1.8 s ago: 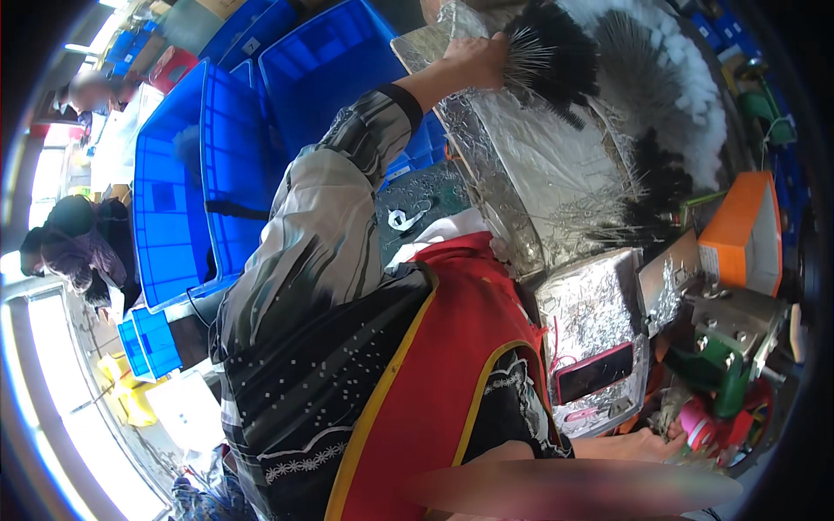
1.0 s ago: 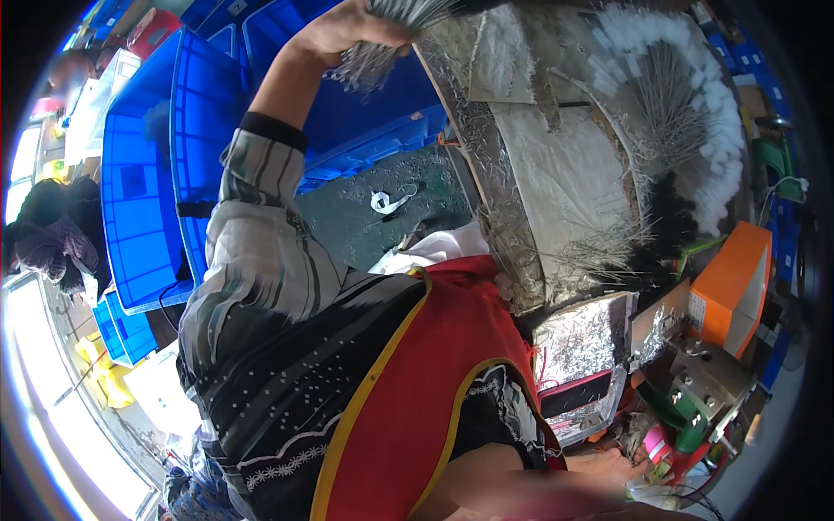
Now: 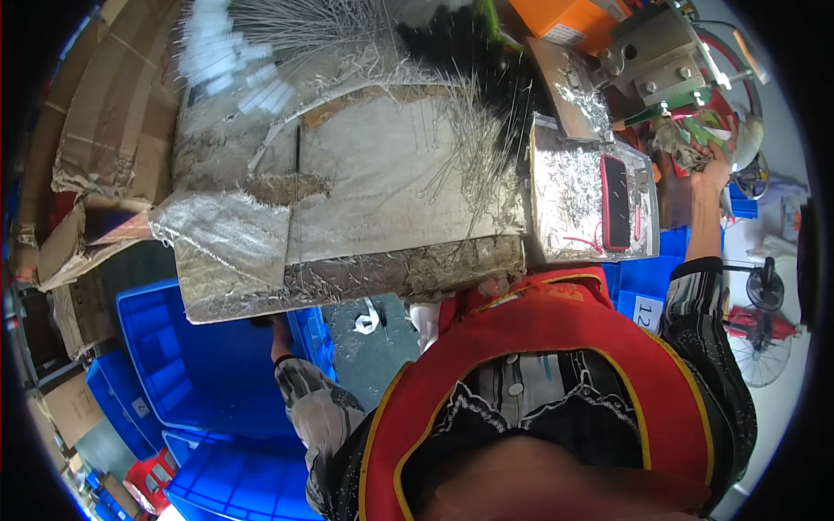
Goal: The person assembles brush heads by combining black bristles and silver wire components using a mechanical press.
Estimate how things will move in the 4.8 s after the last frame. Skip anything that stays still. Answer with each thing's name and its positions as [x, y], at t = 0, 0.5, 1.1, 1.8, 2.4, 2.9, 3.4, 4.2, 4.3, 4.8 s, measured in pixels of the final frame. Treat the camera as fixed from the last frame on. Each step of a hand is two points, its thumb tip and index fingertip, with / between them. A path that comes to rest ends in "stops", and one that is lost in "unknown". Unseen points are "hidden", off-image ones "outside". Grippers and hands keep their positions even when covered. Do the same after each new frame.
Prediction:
bundle of black wire-stem brushes: [482, 78] [482, 78] [466, 71] [463, 73] [401, 33] [342, 39] [330, 44] [422, 7] [417, 5] [252, 90]
left hand: [269, 323]/[253, 313] [195, 374]/[178, 386] [491, 149]/[459, 81] [463, 112]/[423, 57] [462, 77]/[397, 37] [443, 80]/[366, 49] [443, 94]/[351, 61] [479, 95]/[430, 51] [473, 91]/[429, 48] [386, 74]/[347, 64]
right hand: [708, 142]/[706, 139] [704, 142]/[705, 141] [664, 165]/[671, 156] [509, 170]/[515, 174] [462, 120]/[450, 110] [460, 98]/[443, 107] [460, 49]/[444, 48] [457, 63]/[441, 53] [469, 63]/[454, 49] [519, 37]/[511, 16]

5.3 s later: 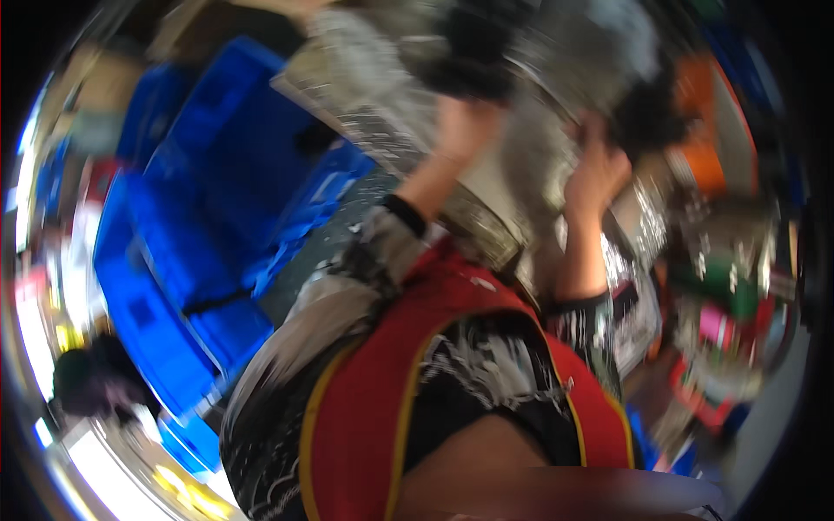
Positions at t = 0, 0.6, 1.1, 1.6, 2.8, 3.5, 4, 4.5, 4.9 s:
bundle of black wire-stem brushes: [472, 59] [487, 38] [497, 27] [487, 51] [554, 119] [542, 117] [557, 129] [547, 107] [541, 93]
small bunch of black wire-stem brushes: [645, 117] [685, 164] [633, 112] [589, 122] hidden hidden hidden hidden hidden
left hand: [506, 91]/[509, 89] [520, 88]/[519, 82] [526, 97]/[523, 80] [513, 101]/[516, 94] [547, 160]/[553, 136] [525, 165]/[531, 137] [532, 169]/[542, 146] [535, 174]/[547, 148] [535, 144]/[527, 135]
right hand: [602, 125]/[590, 118] [641, 153]/[629, 145] [601, 148]/[598, 157] [583, 161]/[586, 159] [641, 116]/[643, 78] [603, 168]/[633, 102] [614, 187]/[618, 157] [549, 189]/[565, 176] [568, 217]/[569, 171]

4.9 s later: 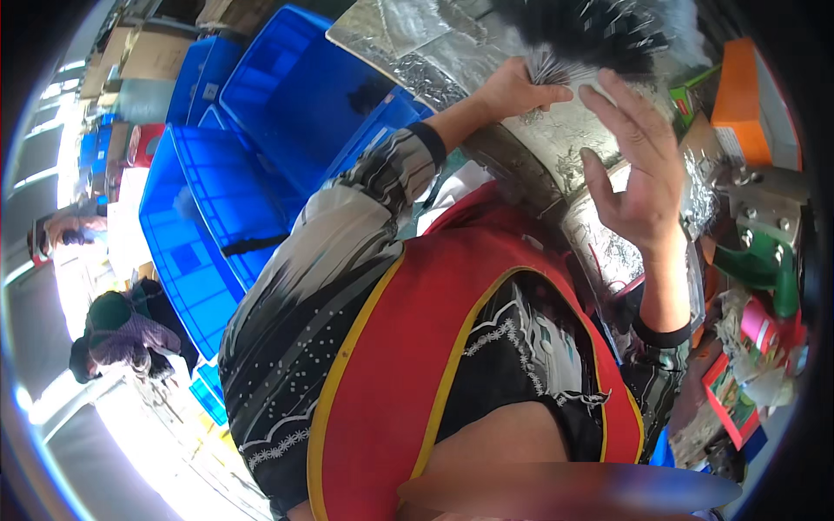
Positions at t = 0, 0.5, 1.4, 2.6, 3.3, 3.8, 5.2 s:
bundle of black wire-stem brushes: [573, 39] [540, 112] [558, 92] [656, 167] stops
left hand: [572, 90]/[564, 82] [515, 152]/[499, 146] [556, 68]/[552, 64] [669, 128]/[674, 120] [676, 130]/[675, 117] stops
right hand: [604, 152]/[596, 93] [540, 140]/[555, 132] [558, 122]/[571, 77] [740, 344]/[744, 346] [763, 359]/[755, 364] [754, 352]/[743, 356] [765, 358]/[755, 367]

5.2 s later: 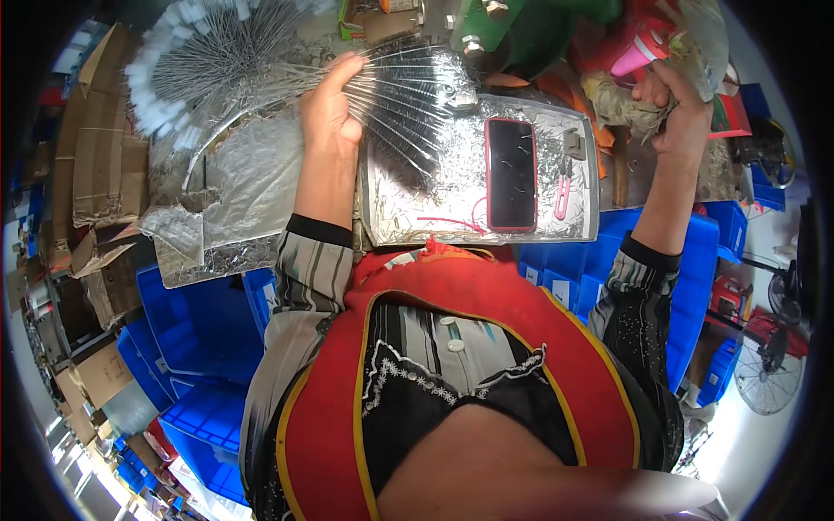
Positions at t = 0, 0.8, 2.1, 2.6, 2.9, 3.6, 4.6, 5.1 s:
cloth-wrapped press lever: [631, 107] [603, 96] [631, 106] [642, 111] [606, 97] [631, 107] [625, 106] [603, 94]
right hand: [661, 66]/[664, 86] [640, 85]/[633, 92] [660, 69]/[657, 88] [667, 66]/[667, 84] [638, 80]/[637, 93] [660, 68]/[663, 94] [657, 72]/[660, 101] [642, 85]/[636, 96]

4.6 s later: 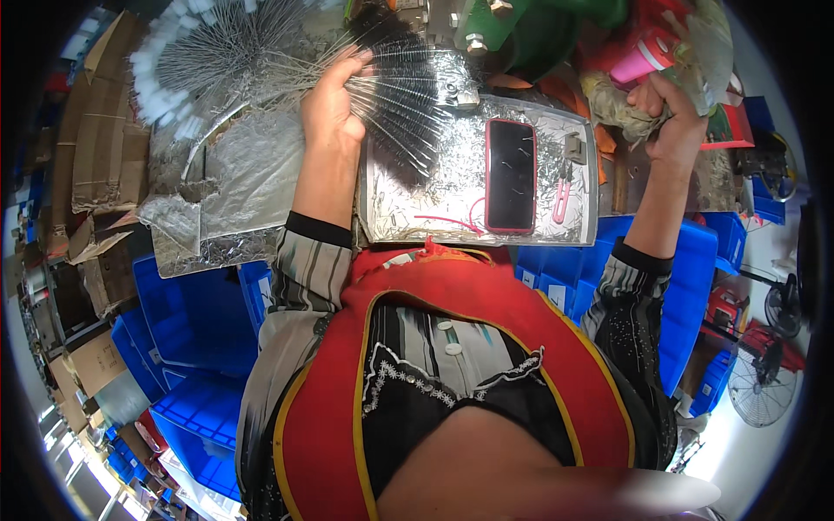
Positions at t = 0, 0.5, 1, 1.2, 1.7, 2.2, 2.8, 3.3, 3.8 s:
cloth-wrapped press lever: [625, 109] [604, 98] [639, 112] [638, 113] [611, 102] [633, 109] [605, 100] [630, 110] [634, 112]
left hand: [360, 60]/[359, 49] [366, 52]/[364, 43] [363, 51]/[361, 44] [365, 50]/[363, 45] [362, 49]/[363, 41] [354, 50]/[354, 42] [363, 58]/[372, 59] [358, 49]/[359, 47] [363, 43]/[362, 43]
right hand: [659, 77]/[662, 106] [644, 89]/[637, 100] [669, 63]/[675, 93] [670, 62]/[676, 91] [643, 80]/[641, 97] [666, 70]/[668, 91] [631, 86]/[628, 100] [661, 73]/[662, 96] [665, 71]/[667, 94]

